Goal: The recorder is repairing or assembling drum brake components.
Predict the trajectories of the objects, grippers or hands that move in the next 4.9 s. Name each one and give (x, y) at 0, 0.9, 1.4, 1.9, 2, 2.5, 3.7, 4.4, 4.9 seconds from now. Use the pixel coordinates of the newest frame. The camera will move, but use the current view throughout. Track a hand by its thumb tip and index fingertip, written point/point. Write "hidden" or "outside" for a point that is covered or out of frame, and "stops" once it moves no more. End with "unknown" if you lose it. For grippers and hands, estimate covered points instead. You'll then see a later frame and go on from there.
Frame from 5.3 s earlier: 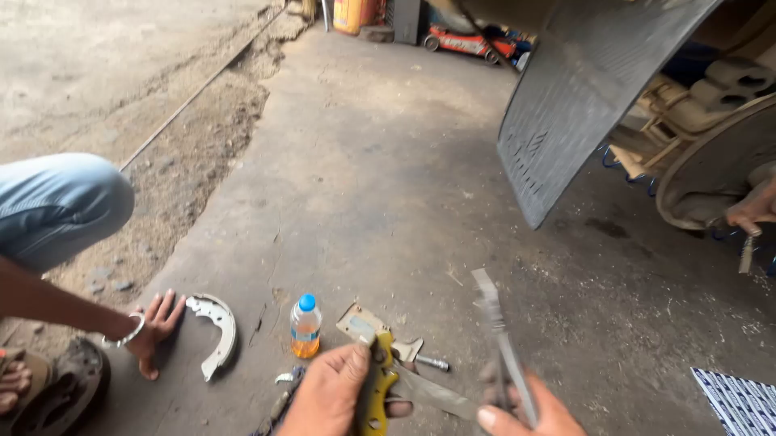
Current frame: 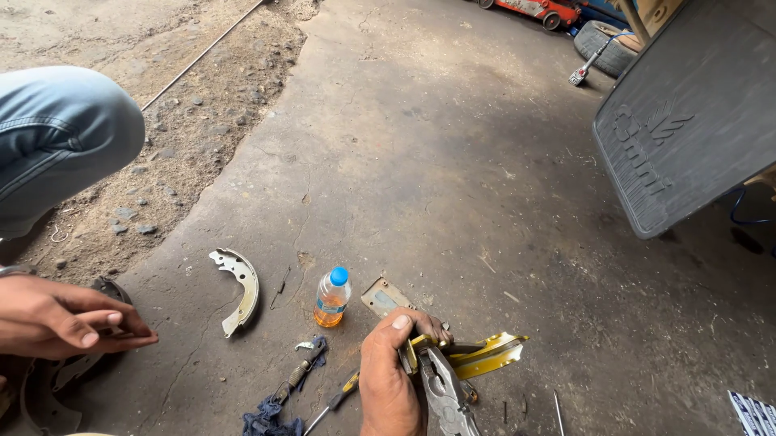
yellow brake shoe with lever: (467, 358) (444, 349) (401, 374) (375, 333) (381, 331) (388, 330) (388, 327) (402, 322) (432, 331)
left hand: (397, 321)/(428, 334) (398, 314)/(418, 336) (367, 294)/(382, 285) (375, 286)/(386, 279) (385, 297)/(385, 278) (385, 289)/(396, 284) (407, 316)/(406, 287) (430, 324)/(428, 295) (454, 339)/(445, 309)

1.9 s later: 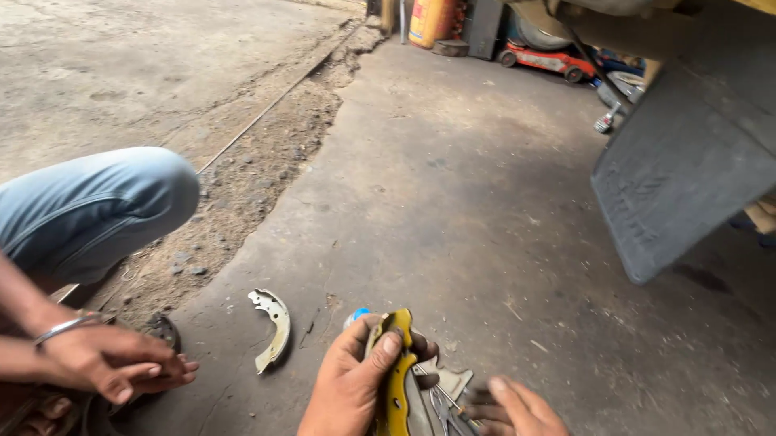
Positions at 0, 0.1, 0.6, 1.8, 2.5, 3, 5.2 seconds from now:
yellow brake shoe with lever: (395, 375) (401, 375) (411, 375) (410, 372) (423, 368) (450, 377) (385, 364)
steel pliers: (449, 414) (449, 414) (449, 414) (449, 414) (449, 414) (449, 414) (563, 414)
left hand: (395, 332)/(406, 326) (405, 343)/(406, 325) (406, 336)/(418, 331) (424, 360)/(426, 334) (445, 368)/(446, 342) (467, 384)/(461, 356) (403, 366)/(394, 318)
right hand: (494, 379)/(480, 393) (486, 383)/(476, 394) (503, 402)/(501, 410) (535, 414)/(520, 428) (535, 406)/outside (496, 369)/(504, 349) outside/(530, 427)

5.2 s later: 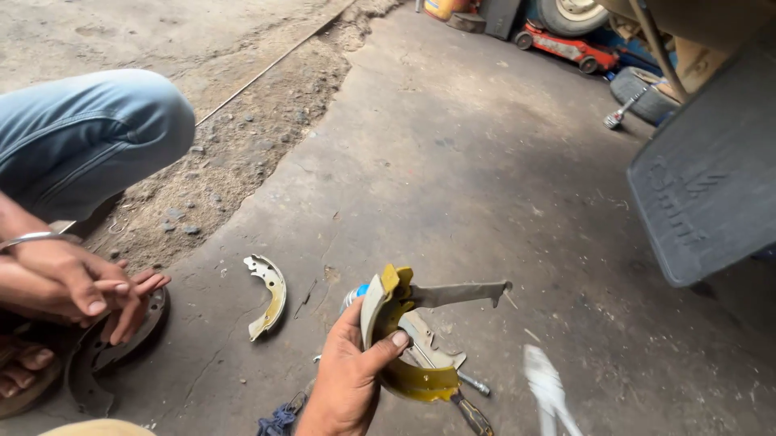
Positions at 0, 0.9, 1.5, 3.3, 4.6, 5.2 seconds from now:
yellow brake shoe with lever: (386, 335) (407, 342) (417, 349) (345, 342) (204, 390) (172, 406)
steel pliers: (549, 397) (457, 377) (490, 396) (431, 396) stops
dark blue rag: (280, 420) (280, 420) (280, 420) (280, 420) (280, 420) (383, 339)
left hand: (405, 338)/(397, 289) (427, 353)/(423, 311) (431, 367)/(434, 331) (365, 340)/(370, 315) (215, 357)/(209, 349) (209, 360)/(201, 357)
right hand: (516, 428)/(513, 408) outside/(489, 428) outside (485, 342)/(481, 349) (292, 409)/(291, 387) (395, 317)/(389, 329)

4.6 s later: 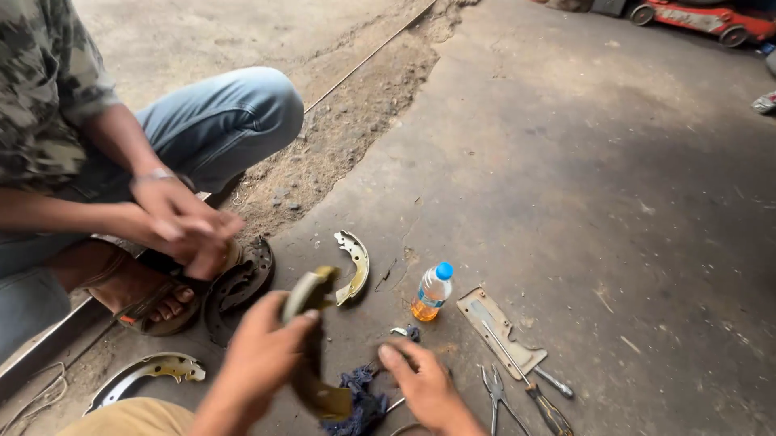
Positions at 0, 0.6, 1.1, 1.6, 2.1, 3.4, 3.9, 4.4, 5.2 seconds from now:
yellow brake shoe with lever: (306, 342) (280, 346) (285, 349) (287, 349) (318, 332) (391, 343) (378, 345) (371, 345) (373, 352)
dark blue rag: (360, 401) (465, 327) (538, 337) (522, 413) stops
brake adjuster strut with spring: (406, 339) (406, 339) (406, 339) (391, 372) (412, 328) (462, 356) (445, 342) stops
left hand: (317, 315)/(311, 308) (311, 317)/(304, 315) (317, 325)/(291, 318) (322, 336)/(295, 330) (352, 349)/(338, 326) (427, 361)/(420, 328) (414, 356)/(407, 323) (403, 347)/(397, 317) (410, 359)/(405, 334)
right hand: (375, 376)/(375, 357) (479, 309)/(472, 322) (551, 315)/(549, 314) (425, 400)/(418, 377) (438, 362)/(443, 337) (489, 379)/(481, 381) (485, 378)/(479, 363) (498, 349)/(489, 354) (506, 345)/(486, 350)

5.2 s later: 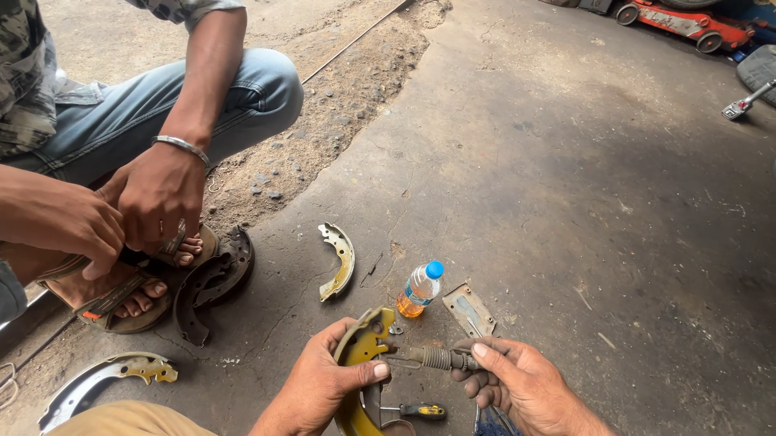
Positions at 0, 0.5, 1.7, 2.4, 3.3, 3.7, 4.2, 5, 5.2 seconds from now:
yellow brake shoe with lever: (350, 362) (351, 362) (365, 355) (313, 371) (307, 375) stops
yellow brake shoe without lever: (346, 259) (346, 259) (346, 259) (346, 259) (346, 259) (346, 259) (342, 249) (545, 334) (571, 354)
brake adjuster strut with spring: (436, 358) (432, 356) (447, 346) (411, 357) (386, 341) (256, 317) (265, 308) (403, 344) (454, 365)
left hand: (388, 367)/(382, 339) (385, 363)/(378, 334) (393, 359)/(384, 338) (333, 371)/(326, 351) (383, 358)/(386, 339) (272, 334)/(265, 310) (269, 323)/(257, 307) (404, 373)/(405, 348) (455, 386)/(456, 372)
right hand: (482, 348)/(462, 352) (483, 348)/(460, 346) (483, 334)/(470, 333) (434, 348)/(428, 350) (394, 336)/(387, 338) (339, 290)/(354, 288) (333, 269)/(346, 276) (542, 353)/(545, 317) (564, 378)/(568, 334)

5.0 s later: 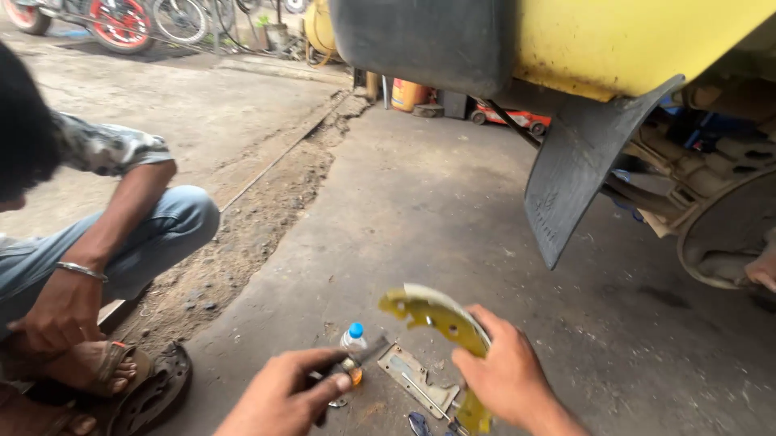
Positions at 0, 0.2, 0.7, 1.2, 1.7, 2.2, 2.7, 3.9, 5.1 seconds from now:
yellow brake shoe without lever: (451, 327) (478, 343) (471, 364) (468, 361) (476, 367) (466, 379) (460, 380) (455, 398) (445, 409)
brake adjuster strut with spring: (349, 362) (389, 368) (399, 377) (401, 370) (396, 372) (402, 378) (401, 392) (395, 432) outside
left hand: (350, 383)/(354, 367) (389, 382)/(394, 376) (400, 393)/(405, 374) (399, 385)/(408, 358) (395, 383)/(405, 370) (401, 388)/(413, 391) (400, 398)/(408, 400) (405, 401)/(417, 406) (392, 429)/(405, 419)
right hand: (457, 347)/(459, 320) (483, 368)/(483, 334) (476, 388)/(475, 358) (465, 383)/(473, 364) (474, 385)/(477, 358) (459, 401)/(459, 371) (450, 406)/(449, 373) (442, 428)/(437, 392) (446, 433)/(435, 414)

